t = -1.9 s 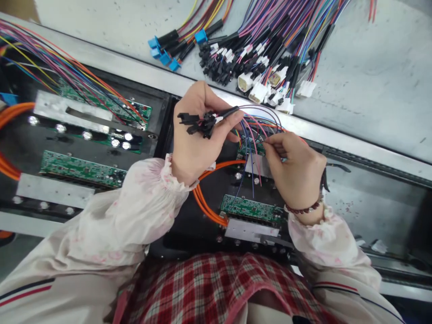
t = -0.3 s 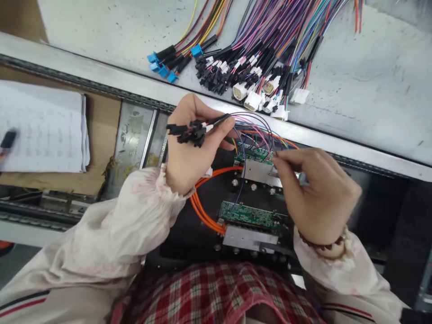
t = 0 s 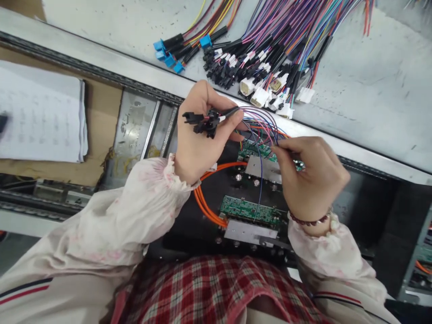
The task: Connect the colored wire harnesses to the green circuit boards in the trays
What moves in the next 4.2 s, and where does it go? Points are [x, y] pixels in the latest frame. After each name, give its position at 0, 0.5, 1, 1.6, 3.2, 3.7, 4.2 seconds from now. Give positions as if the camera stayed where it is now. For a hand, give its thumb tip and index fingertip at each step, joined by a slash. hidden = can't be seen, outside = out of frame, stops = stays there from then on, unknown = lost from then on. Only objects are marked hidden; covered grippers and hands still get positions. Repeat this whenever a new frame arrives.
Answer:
wire harness with black connectors: [229, 120] [228, 121] [231, 120] [262, 147] hidden hidden hidden
black tray with circuit boards: [412, 243] [412, 243] [412, 243] [412, 243] hidden [360, 214] hidden
black tray with circuit boards: hidden hidden hidden hidden hidden outside [363, 273]
left hand: [250, 116]/[225, 115] [253, 118]/[225, 113] [249, 117]/[227, 114] [236, 137]/[242, 137] unknown
right hand: [275, 151]/[272, 147] [270, 150]/[266, 149] [269, 151]/[266, 149] [313, 174]/[309, 172] unknown

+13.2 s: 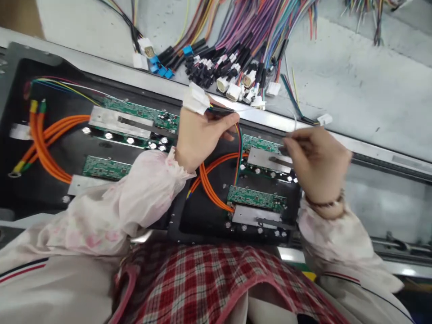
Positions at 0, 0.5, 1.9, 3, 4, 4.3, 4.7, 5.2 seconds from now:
wire harness with small white connector: [219, 112] [225, 121] [226, 124] stops
right hand: [287, 144]/[285, 144] [271, 143]/[272, 143] [254, 141]/[254, 142] [250, 143]/[252, 144] stops

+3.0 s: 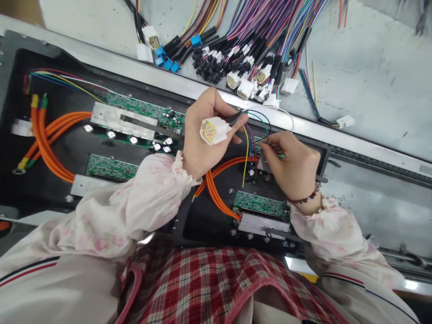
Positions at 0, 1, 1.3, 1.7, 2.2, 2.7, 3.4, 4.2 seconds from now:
wire harness with small white connector: [235, 123] [235, 123] [234, 124] [233, 126] [233, 126] [234, 126] [237, 127] [248, 132]
left hand: [266, 121]/[231, 119] [266, 120]/[231, 120] [269, 122]/[232, 119] [270, 123]/[231, 121] [266, 123]/[233, 119] [262, 121]/[234, 119] [250, 122]/[247, 118] [247, 132]/[240, 136]

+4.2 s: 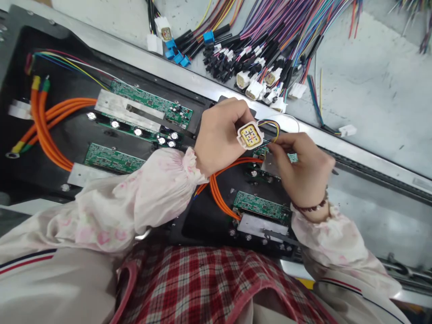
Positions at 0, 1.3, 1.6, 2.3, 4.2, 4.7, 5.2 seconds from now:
wire harness with large white connector: hidden hidden hidden hidden [263, 135] [265, 131] [253, 122]
right hand: [274, 148]/[272, 147] [268, 147]/[264, 146] [269, 148]/[265, 146] [285, 180]/[281, 176] unknown

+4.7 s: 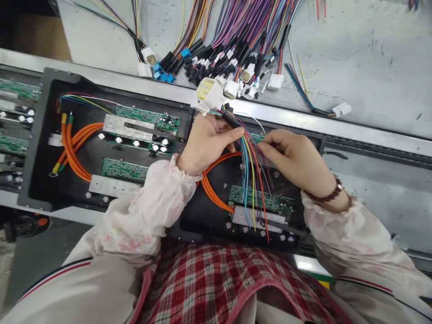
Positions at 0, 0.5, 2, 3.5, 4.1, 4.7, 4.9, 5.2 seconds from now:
wire harness with large white connector: [233, 124] [225, 118] [226, 117] [225, 119] [227, 117] [230, 122] stops
left hand: [263, 127]/[238, 133] [242, 124]/[222, 116] [240, 118]/[225, 118] [241, 116]/[220, 120] [250, 119]/[221, 112] [250, 120]/[223, 116] [249, 120]/[220, 117] [247, 117]/[220, 117]
right hand: [257, 145]/[261, 154] [306, 150]/[307, 148] [271, 138]/[268, 138] [262, 136]/[258, 137] [321, 161]/[321, 163] [314, 156]/[316, 155] [307, 154]/[316, 150] [284, 152]/[285, 152]

